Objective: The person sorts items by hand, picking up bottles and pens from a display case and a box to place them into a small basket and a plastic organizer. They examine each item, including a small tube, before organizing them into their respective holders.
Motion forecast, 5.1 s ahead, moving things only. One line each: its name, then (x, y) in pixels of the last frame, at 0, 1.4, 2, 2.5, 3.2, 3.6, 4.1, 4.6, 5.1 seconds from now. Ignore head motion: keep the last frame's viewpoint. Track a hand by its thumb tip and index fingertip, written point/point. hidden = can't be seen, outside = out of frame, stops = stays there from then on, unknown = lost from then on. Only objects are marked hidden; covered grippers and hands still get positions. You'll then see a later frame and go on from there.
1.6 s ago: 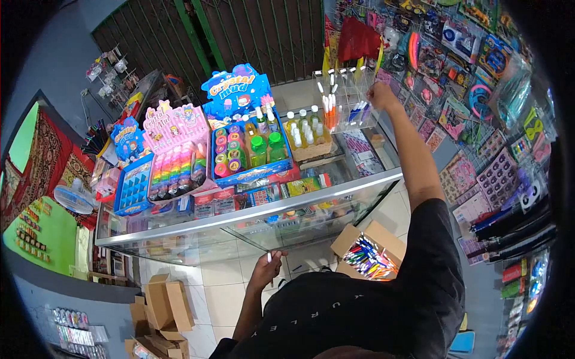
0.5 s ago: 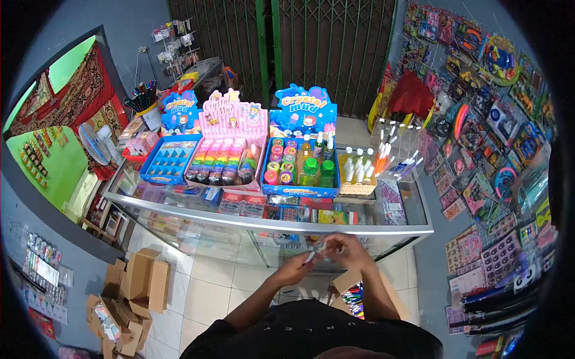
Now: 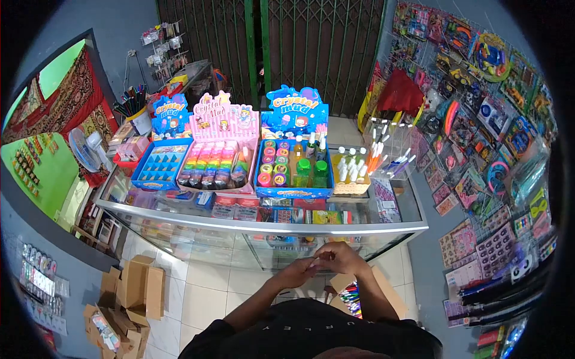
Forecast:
pink pen with white cap: (316, 262) (343, 225) (405, 188) (404, 157) hidden hidden (381, 161) stops
left hand: (318, 270)/(323, 260) (309, 274)/(312, 269) (309, 280)/(311, 275) (304, 281)/(306, 277) (292, 285)/(294, 281) (285, 279)/(288, 275) (288, 284)/(290, 281) (289, 282)/(292, 278) (287, 279)/(289, 277)
right hand: (319, 263)/(318, 256) (359, 233)/(360, 229) (414, 206)/(416, 206) (418, 165)/(420, 164) (391, 149)/(390, 148) (386, 158)/(385, 155) (390, 149)/(388, 144) (377, 186)/(379, 187) (305, 281)/(307, 278)

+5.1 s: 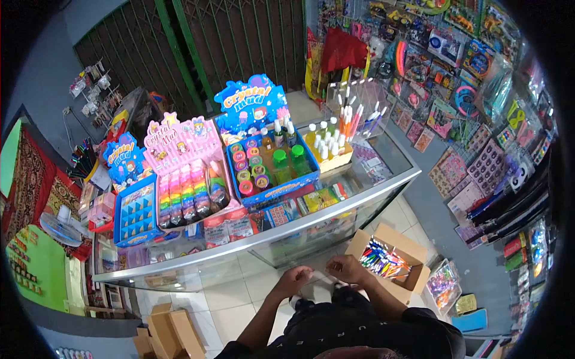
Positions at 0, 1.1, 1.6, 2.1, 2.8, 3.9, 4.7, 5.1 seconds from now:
purple pen with white cap: hidden hidden hidden hidden hidden (387, 247) (359, 254) (322, 261)
left hand: (310, 276)/(311, 271) (374, 271)/(373, 269) (367, 291)/(365, 290) (360, 298)/(356, 297) (360, 295)/(356, 294) (359, 292)/(354, 291) (345, 272)/(338, 260) (312, 279)/(316, 278)
right hand: (329, 271)/(329, 267) (385, 289)/(386, 291) (380, 275)/(380, 274) (380, 265)/(386, 264) (376, 267)/(375, 269) (392, 249)/(392, 247) (360, 260)/(359, 258) (315, 271)/(311, 272)

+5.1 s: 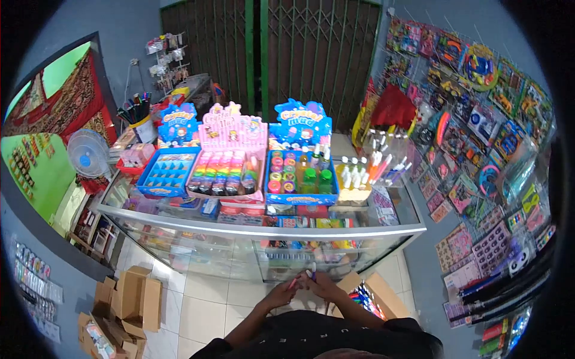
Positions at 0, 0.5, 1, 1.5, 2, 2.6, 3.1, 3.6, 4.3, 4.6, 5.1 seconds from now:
purple pen with white cap: (312, 276) (286, 265) (289, 235) (295, 271) (349, 232) (415, 177) (400, 173) stops
olive-brown pen with white cap: hidden hidden hidden hidden (285, 260) (298, 269) (293, 266) (319, 235) (338, 258) (329, 267) (353, 239)
pink pen with white cap: (293, 284) (257, 276) (263, 247) (275, 271) (276, 265) (292, 273) (289, 273) (315, 245) (328, 263) (321, 272) (316, 272)
left hand: (297, 287)/(301, 288) (261, 279)/(269, 280) (270, 254)/(273, 258) (280, 277)/(282, 281) (281, 267)/(284, 272) (297, 273)/(300, 279) (294, 274)/(298, 276) (322, 244)/(325, 237) (334, 268)/(335, 268) (327, 276)/(328, 274) (321, 277)/(324, 273)
right hand: (304, 276)/(299, 278) (270, 268)/(263, 268) (267, 242)/(264, 242) (305, 261)/(301, 263) (369, 241)/(365, 235) (425, 182)/(424, 180) (417, 153)/(419, 150) (367, 228)/(367, 223) (347, 247)/(343, 250) (361, 239)/(356, 240) (367, 231)/(362, 232)

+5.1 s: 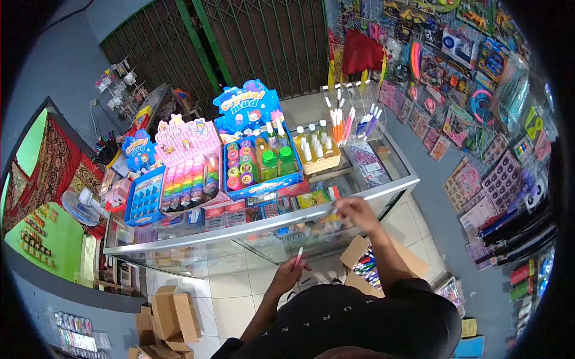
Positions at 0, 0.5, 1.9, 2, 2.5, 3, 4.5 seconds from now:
olive-brown pen with white cap: (325, 218) (352, 115) hidden hidden hidden hidden hidden
pink pen with white cap: (298, 259) (296, 261) (283, 204) (284, 207) (302, 235) (301, 229) (345, 175)
left hand: (304, 263)/(308, 257) (301, 264)/(305, 257) (285, 215)/(293, 204) (288, 218)/(296, 208) (307, 246)/(309, 227) (300, 245)/(300, 240) (296, 264)/(296, 261)
right hand: (339, 206)/(334, 207) (356, 120)/(356, 114) (293, 207)/(275, 198) (296, 207)/(281, 198) (308, 234)/(300, 223) (297, 238)/(299, 235) (357, 175)/(356, 171)

